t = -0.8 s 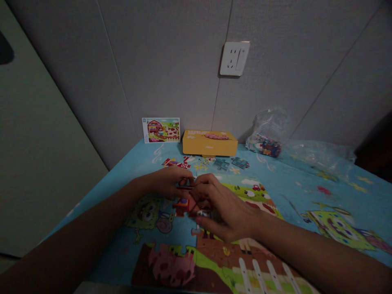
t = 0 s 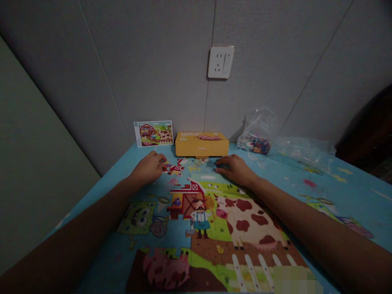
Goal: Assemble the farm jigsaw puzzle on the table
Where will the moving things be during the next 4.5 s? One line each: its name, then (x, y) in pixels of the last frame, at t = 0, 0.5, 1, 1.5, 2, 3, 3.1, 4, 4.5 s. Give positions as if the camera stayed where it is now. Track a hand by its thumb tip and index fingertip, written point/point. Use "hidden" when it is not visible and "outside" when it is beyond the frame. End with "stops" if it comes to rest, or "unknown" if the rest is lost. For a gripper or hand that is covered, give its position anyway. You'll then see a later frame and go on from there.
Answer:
grass and path puzzle piece with chick: (219, 167) (211, 160) (197, 181) (198, 186) (193, 210) (180, 224) (178, 227) (177, 232) (176, 232)
left hand: (165, 162)/(166, 162) (180, 168)/(179, 152) (193, 185)/(193, 181) (194, 196)/(198, 178) (190, 203)/(185, 199) (191, 198)/(189, 199) stops
right hand: (216, 170)/(215, 166) (213, 162)/(212, 167) (203, 173)/(205, 185) (204, 176)/(200, 181) (196, 202)/(190, 191) (193, 224)/(188, 222) (191, 225)/(188, 225) (196, 229)/(186, 235) (202, 228)/(181, 226)

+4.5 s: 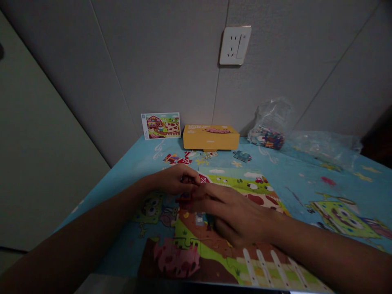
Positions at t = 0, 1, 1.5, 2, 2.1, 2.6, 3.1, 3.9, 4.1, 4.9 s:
left hand: (202, 192)/(198, 192) (204, 192)/(200, 192) (202, 193)/(201, 193) (200, 191)/(201, 192) (201, 192)/(200, 192) (199, 196)/(201, 193) (198, 197)/(201, 194) (198, 183)/(197, 185) (190, 169)/(192, 171) (220, 293)/(256, 234)
right hand: (212, 221)/(190, 218) (215, 247)/(211, 240) (222, 252)/(216, 256) (219, 273)/(206, 265) (216, 260)/(209, 260) (213, 242)/(206, 248) (198, 263)/(211, 265) (207, 293)/(181, 258) (219, 281)/(192, 257) (241, 160)/(240, 157)

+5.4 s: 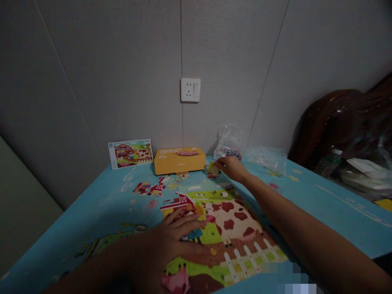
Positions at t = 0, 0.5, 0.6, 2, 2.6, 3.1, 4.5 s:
green puzzle piece with cream patch: (213, 168) (178, 193) (178, 193) (167, 194) (152, 186) (151, 181) hidden
barn hayloft puzzle piece: hidden (211, 176) (211, 176) hidden (211, 174) (213, 176) (173, 196)
left hand: outside/(216, 256) (175, 194)/(170, 195) (173, 193)/(167, 191) (161, 187)/(170, 184) (154, 186)/(153, 179) (146, 179)/(149, 167) (169, 189)/(173, 178)
right hand: (215, 163)/(217, 170) (183, 194)/(185, 193) (183, 194)/(186, 193) (199, 183)/(193, 172) (210, 175)/(210, 167) (210, 175)/(213, 171) (183, 200)/(176, 182)

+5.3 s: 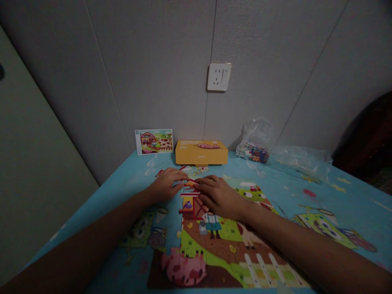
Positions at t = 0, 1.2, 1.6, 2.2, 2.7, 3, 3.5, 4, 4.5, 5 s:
left hand: (184, 184)/(190, 180) (179, 183)/(194, 190) (178, 184)/(194, 191) (178, 179)/(189, 181) (183, 176)/(183, 174) (179, 175)/(179, 175) (181, 169)/(180, 169) (178, 176)/(177, 178) (184, 176)/(179, 172) (182, 172)/(188, 162)
right hand: (200, 197)/(191, 186) (204, 198)/(192, 180) (205, 195)/(194, 180) (201, 201)/(192, 187) (200, 200)/(191, 187) (200, 200)/(191, 190) (202, 195)/(194, 193) (204, 195)/(195, 192) (203, 195)/(194, 191) (203, 194)/(200, 180)

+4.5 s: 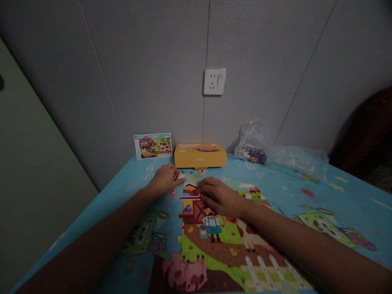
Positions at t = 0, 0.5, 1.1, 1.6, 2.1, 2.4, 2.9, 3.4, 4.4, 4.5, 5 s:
sky puzzle piece with red roof edge: (180, 176) (180, 174) (174, 177) (178, 183) (176, 185) stops
red barn puzzle piece with crossed window: (142, 181) (142, 181) (142, 181) (142, 181) (142, 181) (142, 181) (142, 181) (142, 181) (158, 185) (161, 185) (165, 187)
left hand: (183, 180)/(179, 176) (182, 176)/(187, 166) (174, 180)/(169, 184) (177, 182)/(174, 191) (174, 183)/(168, 193) (171, 187)/(175, 178) (180, 192)/(183, 188) (168, 175)/(182, 171) (157, 194)/(157, 182) (160, 191)/(160, 182) (159, 180)/(163, 176)
right hand: (203, 198)/(194, 195) (203, 198)/(200, 183) stops

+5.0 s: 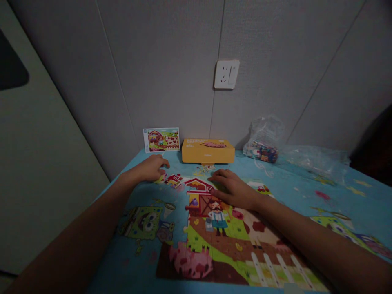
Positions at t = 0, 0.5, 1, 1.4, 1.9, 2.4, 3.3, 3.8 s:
red barn puzzle piece with crossed window: (172, 180) (180, 184) (181, 192) stops
left hand: (166, 173)/(170, 170) (180, 181)/(175, 184) (179, 192)/(179, 185) (183, 201)/(187, 188) (183, 201)/(181, 189) (181, 196)/(187, 188) (184, 198)/(179, 198) (178, 191)/(180, 186)

